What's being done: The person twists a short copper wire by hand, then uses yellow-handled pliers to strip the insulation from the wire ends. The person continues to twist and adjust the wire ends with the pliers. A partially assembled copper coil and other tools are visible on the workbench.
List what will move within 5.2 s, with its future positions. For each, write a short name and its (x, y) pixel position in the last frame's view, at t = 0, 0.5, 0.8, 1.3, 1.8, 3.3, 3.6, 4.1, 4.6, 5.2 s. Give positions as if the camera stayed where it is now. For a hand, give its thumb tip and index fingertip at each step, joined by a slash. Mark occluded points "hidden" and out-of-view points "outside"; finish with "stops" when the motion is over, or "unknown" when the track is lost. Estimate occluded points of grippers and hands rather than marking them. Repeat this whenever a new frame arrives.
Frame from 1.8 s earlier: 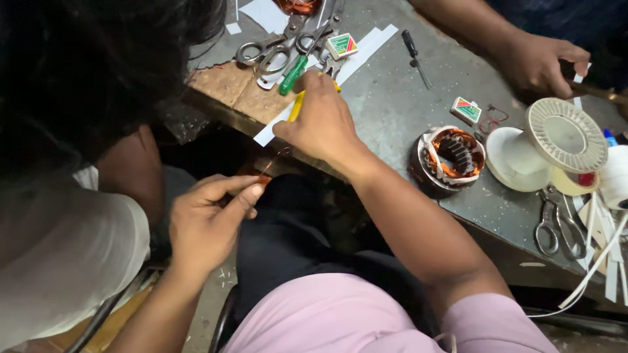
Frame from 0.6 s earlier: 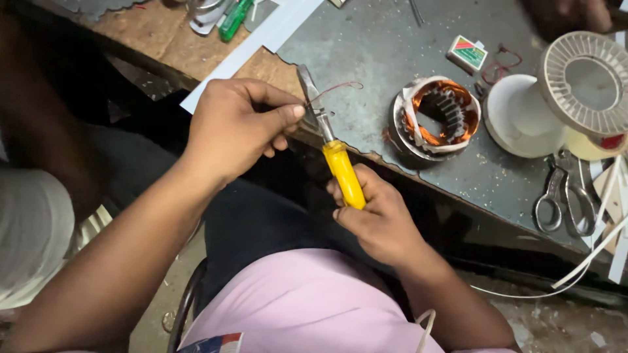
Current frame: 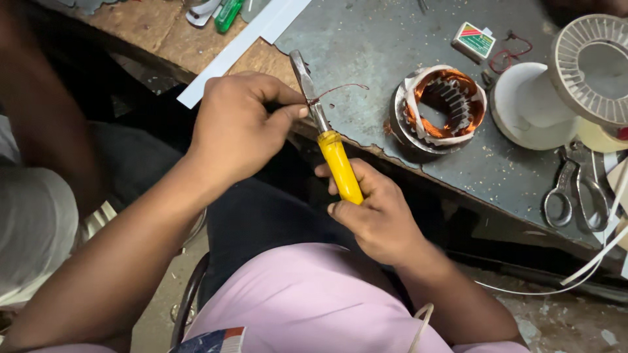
yellow-handled pliers: (330, 140) (333, 139) (332, 141) (335, 144) (340, 150) (353, 151) (352, 149) (351, 148) (346, 149) (343, 148)
short copper wire: (318, 96) (319, 100) (319, 104) (325, 104) (308, 81) (326, 100) (328, 102) (328, 97) (324, 101) (323, 99)
left hand: (302, 109)/(299, 101) (304, 113)/(300, 109) (306, 112)/(301, 104) (309, 113)/(305, 109) (297, 89)/(297, 88) (320, 109)/(316, 102) (320, 111)/(319, 102) (321, 106)/(319, 98) (318, 108)/(318, 101) (315, 106)/(314, 101)
right hand: (334, 211)/(328, 186) (339, 215)/(325, 172) (340, 217)/(325, 172) (344, 221)/(327, 177) (354, 227)/(337, 186) (369, 226)/(367, 206) (368, 225)/(352, 189) (363, 219)/(359, 201) (352, 221)/(350, 191) (351, 224)/(352, 196)

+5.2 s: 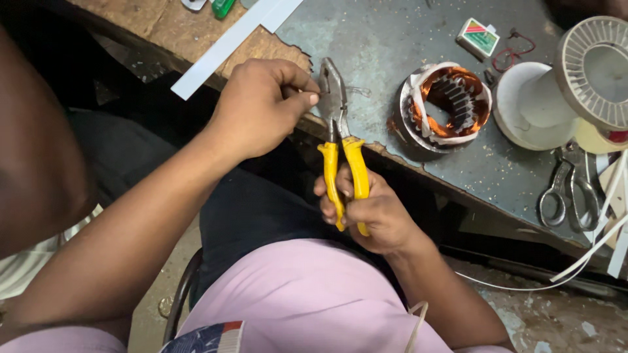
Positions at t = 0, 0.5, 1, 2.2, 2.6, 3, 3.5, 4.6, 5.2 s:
yellow-handled pliers: (341, 143) (338, 142) (336, 140) (341, 140) (339, 141) (338, 141) (340, 127) (338, 134) (337, 134)
short copper wire: (321, 92) (317, 91) (311, 86) (319, 86) (319, 86) (324, 83) (310, 77) (330, 94) (332, 94)
left hand: (313, 99)/(311, 94) (310, 98)/(307, 92) (296, 94)/(301, 86) (313, 90)/(311, 85) (305, 87)/(308, 84) (307, 78)/(308, 74) (299, 83)/(297, 76) (312, 104)/(319, 92) (318, 109)/(323, 92)
right hand: (347, 220)/(348, 192) (349, 218)/(340, 191) (352, 218)/(347, 187) (339, 213)/(349, 191) (348, 219)/(349, 194) (339, 220)/(342, 194) (366, 211)/(340, 168) (327, 215)/(326, 190) (330, 221)/(319, 166)

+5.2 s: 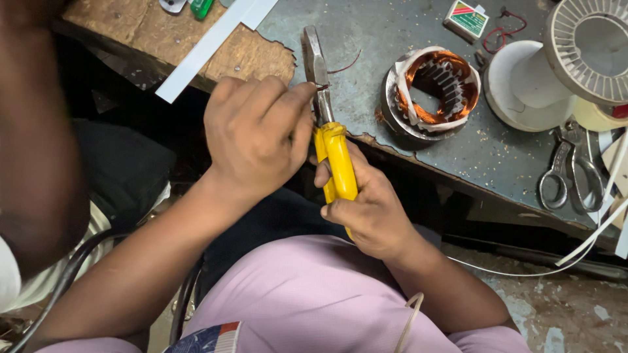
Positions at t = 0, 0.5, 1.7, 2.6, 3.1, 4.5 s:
yellow-handled pliers: (330, 128) (329, 126) (370, 175) (348, 140) stops
short copper wire: (320, 87) (320, 85) (329, 127) (330, 108) (334, 101) (333, 99)
left hand: (307, 104)/(310, 86) (307, 99)/(310, 83) (307, 132)/(318, 121) (314, 118)/(315, 105) (316, 114)/(319, 99) (319, 114)/(319, 99)
right hand: (328, 215)/(314, 161) (334, 216)/(317, 171) (366, 216)/(364, 210) (344, 218)/(338, 191) (343, 219)/(329, 171) (355, 233)/(327, 168)

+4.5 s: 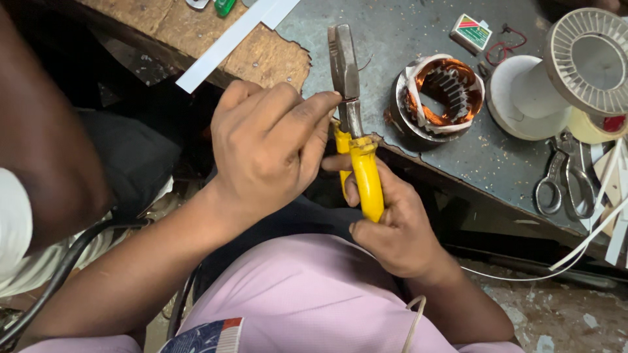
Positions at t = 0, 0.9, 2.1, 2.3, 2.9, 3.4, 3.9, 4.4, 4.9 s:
yellow-handled pliers: (355, 139) (352, 134) (339, 126) (339, 127) (393, 84) (420, 88) (381, 98) (367, 109) (353, 130)
short copper wire: (344, 99) (339, 94) (327, 90) (327, 94) (334, 147) (275, 123) (335, 152) (322, 160) (316, 168)
left hand: (330, 113)/(332, 97) (327, 106)/(330, 93) (318, 99)/(318, 92) (318, 102)/(316, 92) (328, 152)/(322, 144) (274, 130)/(269, 122) (326, 154)/(328, 153) (319, 146)/(314, 147) (303, 134)/(305, 134)
right hand: (357, 231)/(332, 168) (350, 206)/(341, 181) (337, 192)/(331, 171) (336, 200)/(332, 174) (343, 154)/(366, 143) (353, 143)/(382, 141) (339, 162)/(360, 152) (334, 175)/(350, 163) (330, 193)/(343, 180)

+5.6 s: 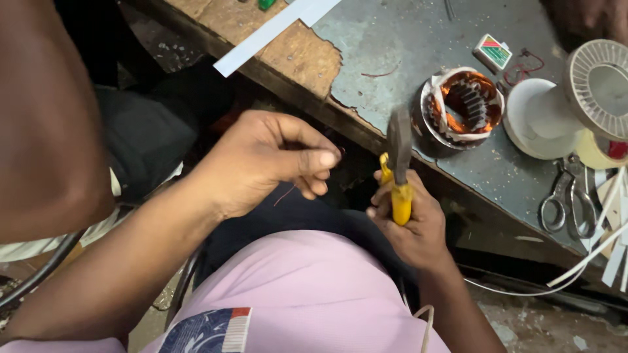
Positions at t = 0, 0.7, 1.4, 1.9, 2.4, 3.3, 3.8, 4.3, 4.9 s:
yellow-handled pliers: (397, 175) (453, 102) (449, 139) (446, 118) (445, 118) (443, 120) (462, 130) (383, 165) (366, 161)
short copper wire: (302, 182) (325, 109) (339, 79) (354, 47) stops
short copper wire: (382, 75) (382, 75) (378, 76) (388, 135) (382, 156) (361, 144) (376, 169) (374, 150) (364, 130)
left hand: (325, 154)/(331, 152) (330, 74)/(334, 69) (346, 78)/(346, 70) (357, 136)/(351, 135) (362, 167)/(358, 156) (336, 145)/(336, 135) (358, 170)/(360, 155) (344, 163)/(349, 151) (344, 137)/(342, 128)
right hand: (367, 208)/(376, 198) (416, 157)/(426, 141) (414, 186)/(423, 174) (389, 161)/(408, 153) (374, 164)/(404, 153) (369, 169)/(402, 166) (381, 177)/(418, 170) (354, 207)/(368, 200) (345, 217)/(355, 206)

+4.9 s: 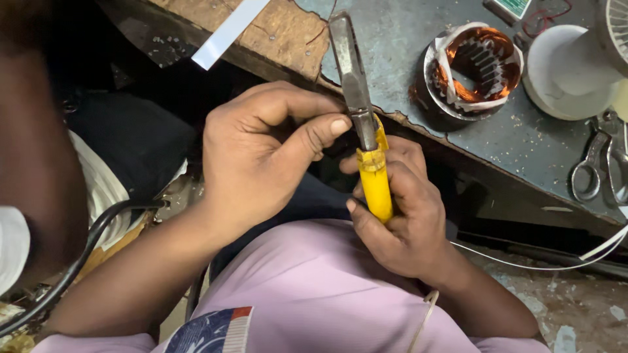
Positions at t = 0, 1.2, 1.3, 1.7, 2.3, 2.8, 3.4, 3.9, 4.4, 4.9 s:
yellow-handled pliers: (369, 142) (368, 94) (366, 87) (369, 81) (395, 58) (365, 75) (354, 85) (399, 59) (402, 97) (448, 101)
short copper wire: (352, 115) (361, 52) (360, 43) (349, 52) (336, 57) (274, 37) (273, 59) (313, 111) (342, 158) (366, 149)
left hand: (340, 120)/(337, 110) (355, 60)/(353, 62) (353, 51)/(350, 52) (347, 44)/(348, 42) (329, 56)/(333, 55) (282, 52)/(279, 49) (271, 72)/(268, 51) (299, 120)/(300, 108) (329, 166)/(328, 155) (344, 167)/(341, 142)
right hand: (352, 203)/(362, 192) (354, 151)/(362, 139) (351, 145)/(359, 136) (348, 143)/(353, 122) (350, 128)/(365, 101) (356, 129)/(356, 102) (333, 159)/(333, 125) (354, 131)/(368, 115) (356, 160)/(375, 134) (377, 154)/(403, 144)

